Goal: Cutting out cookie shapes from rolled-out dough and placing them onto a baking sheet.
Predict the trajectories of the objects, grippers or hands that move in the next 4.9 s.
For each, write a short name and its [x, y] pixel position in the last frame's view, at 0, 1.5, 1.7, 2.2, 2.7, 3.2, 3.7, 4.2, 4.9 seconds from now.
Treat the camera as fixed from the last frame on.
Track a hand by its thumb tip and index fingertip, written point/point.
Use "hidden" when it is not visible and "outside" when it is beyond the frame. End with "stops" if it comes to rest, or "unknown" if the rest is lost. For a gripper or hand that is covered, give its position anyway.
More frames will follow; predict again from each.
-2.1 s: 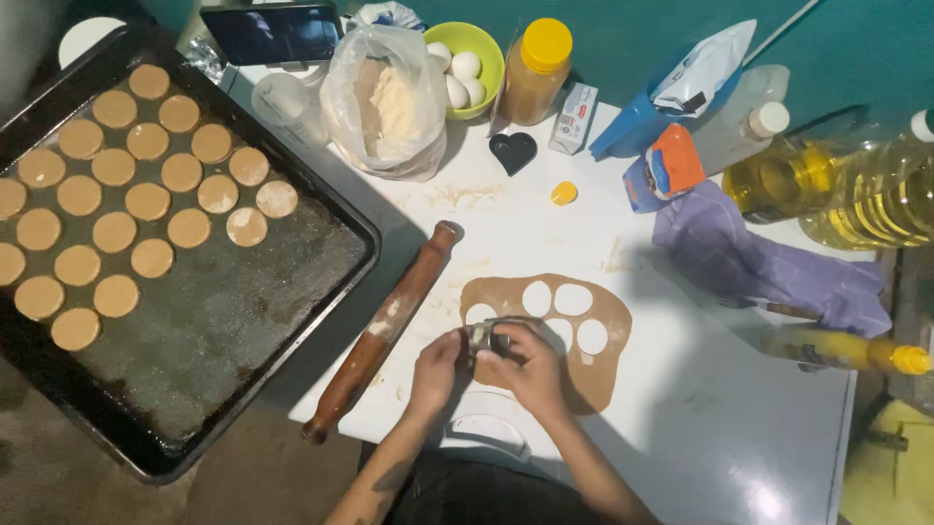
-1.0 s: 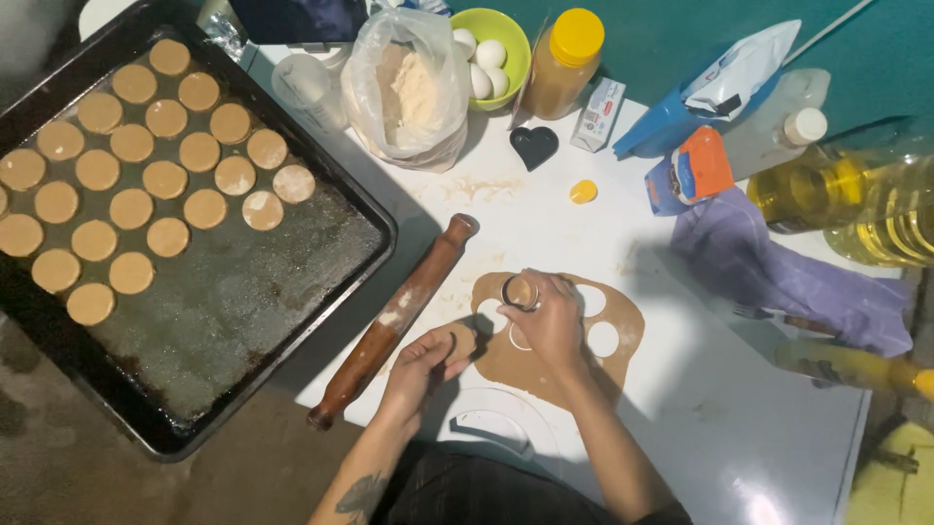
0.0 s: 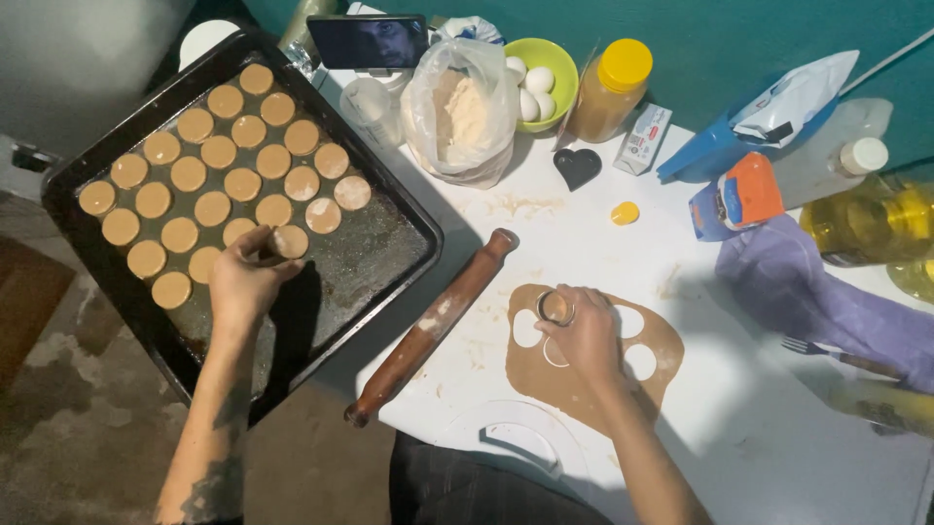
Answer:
round metal cookie cutter: [555, 308] [553, 325] [552, 341] [544, 385] [570, 402] [620, 433] [652, 442] [663, 430] [643, 435]
round dough cookie: hidden hidden [539, 347] [449, 357] [274, 263] stops
left hand: [298, 264]/[267, 231] [530, 306]/[546, 314] [522, 322]/[540, 331] [439, 358]/[456, 339] [277, 265]/[275, 251] [275, 274]/[256, 241] [311, 324]/[297, 304] [540, 436]/[541, 407] [602, 413]/[621, 419]
right hand: [538, 324]/[559, 290] [546, 348]/[572, 312] [540, 365]/[544, 330] [553, 419]/[564, 373] [573, 428]/[591, 394] [617, 455]/[647, 434] [625, 450]/[670, 430] [642, 443]/[677, 411] [642, 454]/[657, 437]

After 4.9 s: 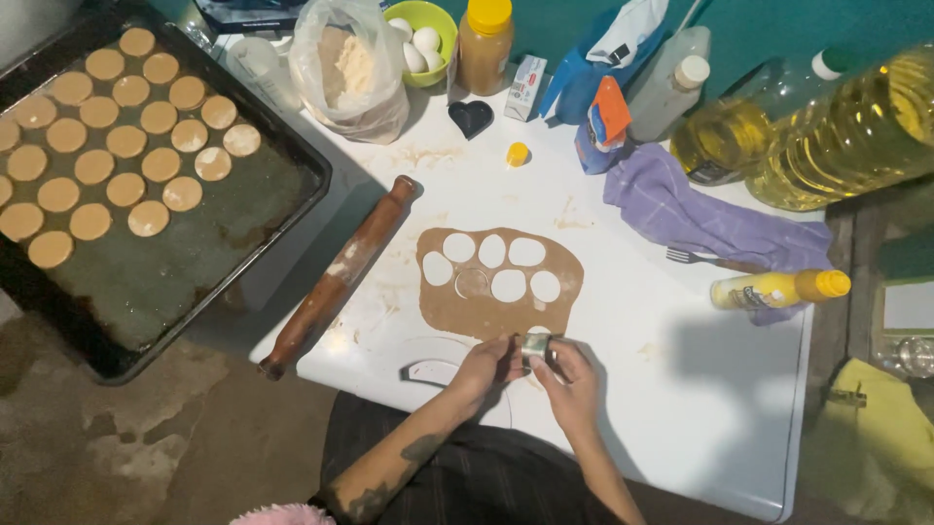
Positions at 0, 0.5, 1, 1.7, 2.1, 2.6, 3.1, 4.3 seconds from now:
round metal cookie cutter: [536, 346] [539, 350] [527, 351] [534, 355] [559, 340] [511, 331] [502, 326] [503, 333]
round dough cookie: hidden [439, 328] [125, 255] [114, 247] [103, 248] stops
left hand: [504, 339]/[523, 343] [422, 330]/[435, 323] [95, 260]/[111, 238] [110, 262]/[87, 236] [89, 253]/[44, 234] [371, 321]/[365, 296] [469, 332]/[479, 308] [217, 305]/[234, 282]
right hand: [535, 362]/[548, 345] [542, 368]/[544, 342] [538, 355]/[532, 341] [540, 359]/[542, 346] [558, 354]/[573, 342] [496, 349]/[514, 310] [483, 338]/[512, 310] [523, 332]/[509, 312]

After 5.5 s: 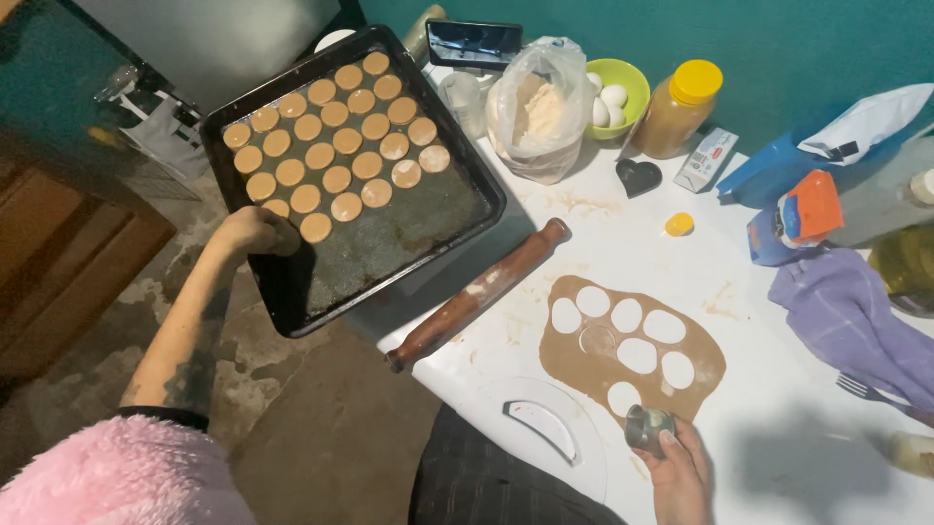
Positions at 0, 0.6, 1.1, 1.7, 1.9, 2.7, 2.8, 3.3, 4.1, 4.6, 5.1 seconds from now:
round metal cookie cutter: [648, 429] [651, 419] [593, 379] [591, 378] [624, 390] [675, 415] [679, 418] [759, 457] [768, 470] stops
sheet of brown cookie dough: [629, 349] [629, 349] [629, 349] [629, 349] [629, 349] [629, 349] [629, 349] [622, 355] [669, 320] [636, 346] [638, 395]
round dough cookie: hidden hidden hidden [582, 374] [590, 376] [622, 386] [620, 383] hidden hidden hidden hidden
left hand: [274, 239]/[282, 231] [347, 241]/[343, 209] [527, 374]/[533, 354] [556, 371]/[564, 358] [563, 372]/[571, 364] [598, 381]/[614, 373] [596, 380]/[609, 371] [559, 355]/[543, 316] [664, 360]/[662, 323] [584, 305]/[608, 299] [601, 353]/[656, 355]
right hand: [668, 434]/[658, 414] [639, 432]/[678, 403] [575, 393]/[600, 357] [601, 385]/[626, 377] [637, 387]/[631, 376] [717, 421]/[680, 405] [719, 426]/[686, 412] [736, 443]/[781, 437] [655, 360]/[701, 324] [634, 343]/[647, 314] [632, 365]/[629, 373]

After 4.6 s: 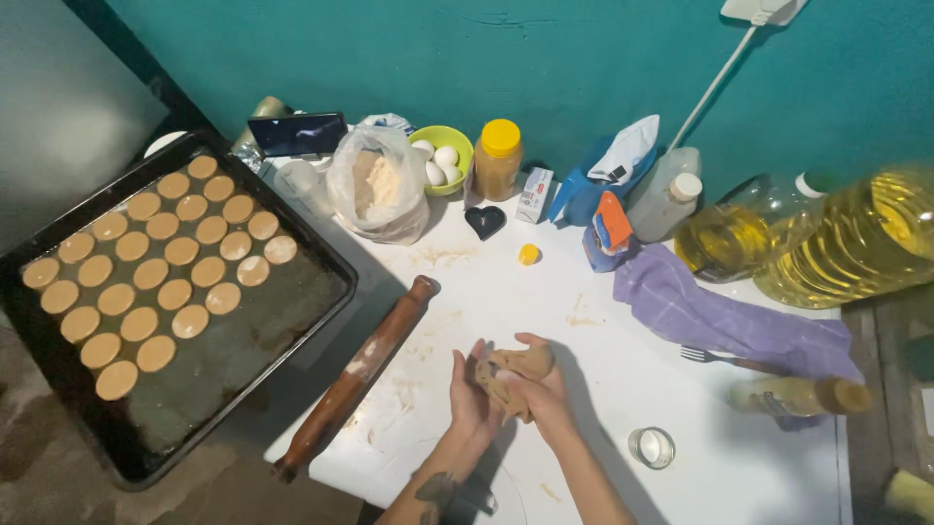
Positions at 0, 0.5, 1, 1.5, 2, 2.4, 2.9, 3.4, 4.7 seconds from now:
sheet of brown cookie dough: [514, 375] [519, 425] [517, 426] [561, 421] [500, 428] [547, 448] [549, 454] [543, 456] [512, 482]
left hand: [457, 352]/[481, 338] [475, 396]/[527, 380] [501, 390]/[518, 412] [506, 424]/[505, 368] [445, 371]/[514, 384] [404, 351]/[401, 331] [290, 257]/[268, 255] [264, 241]/[257, 222] [532, 471]/[509, 454]
right hand: [508, 375]/[513, 343] [501, 400]/[505, 406] [563, 452]/[511, 404] [597, 409]/[562, 413] [482, 453]/[522, 370] [543, 410]/[531, 411] [552, 409]/[543, 412] [543, 411]/[537, 412] [565, 445]/[487, 412]

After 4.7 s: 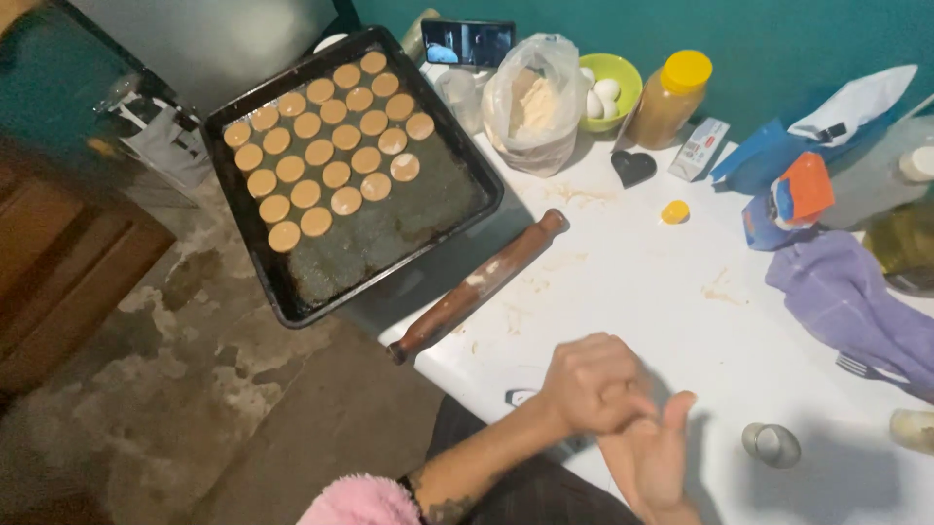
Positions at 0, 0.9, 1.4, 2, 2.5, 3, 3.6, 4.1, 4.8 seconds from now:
sheet of brown cookie dough: [630, 413] [678, 432] [657, 423] [658, 424] [658, 428] [655, 426] [653, 427] [651, 428] [661, 422]
round dough cookie: [375, 187] [375, 187] [375, 187] [375, 187] [395, 163] [409, 153] [390, 164] [385, 174] [396, 173]
left hand: [661, 407]/[634, 387] [353, 192]/[356, 180] [334, 188]/[321, 179] [368, 175]/[359, 157] [384, 165]/[373, 147] [386, 147]/[399, 132] [375, 158]/[380, 148] [371, 178]/[368, 160] [373, 178]/[374, 151]
right hand: [710, 392]/[615, 343] [719, 402]/[689, 419] [688, 377]/[666, 389] [684, 379]/[665, 393] [684, 385]/[665, 396] [680, 384]/[661, 394] [676, 385]/[659, 395] [673, 388]/[657, 400] [691, 386]/[665, 393]

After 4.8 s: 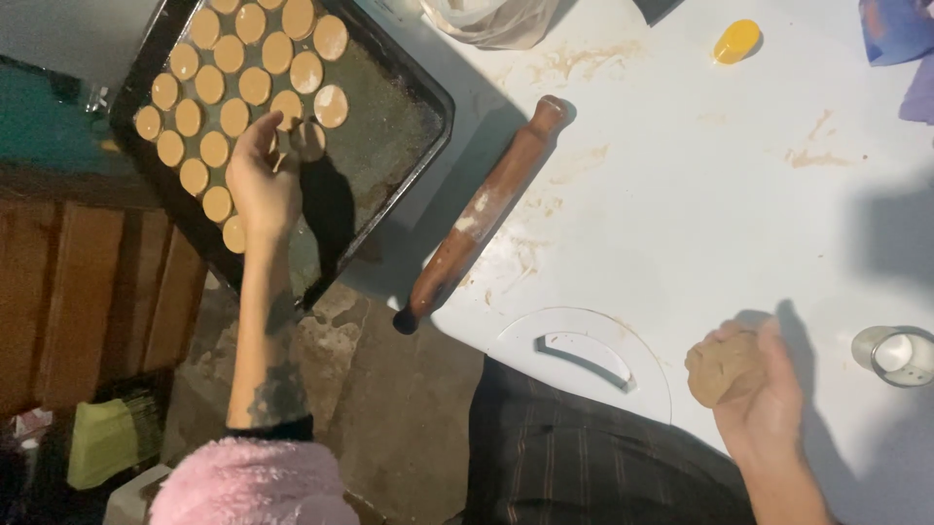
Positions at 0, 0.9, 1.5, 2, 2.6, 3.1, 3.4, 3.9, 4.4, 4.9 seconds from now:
round metal cookie cutter: [893, 354] [893, 354] [893, 354] [893, 354] outside outside stops
wooden rolling pin: [482, 211] [482, 211] [482, 211] [482, 211] [482, 211] [482, 211] [488, 222] [643, 293] [669, 231] [622, 305]
sheet of brown cookie dough: [724, 367] [663, 361] [656, 339] [666, 339] [657, 270] [633, 268] [664, 270] [676, 268] stops
left hand: [291, 152]/[277, 117] [583, 297]/[710, 327] [607, 292]/[663, 307] [687, 373]/[665, 289] [725, 337]/[736, 257] [501, 283]/[456, 243] [479, 280]/[442, 253] [595, 302]/[596, 242] [637, 169]/[621, 110] [563, 321]/[559, 266]
right hand: [762, 326]/[725, 336] [636, 362]/[652, 336] [685, 475]/[682, 312] [712, 344]/[697, 297] [930, 367]/outside [594, 293]/[638, 230] [625, 297]/[681, 238] [707, 344]/[763, 305] [765, 215]/[834, 152] [659, 398]/[731, 345]

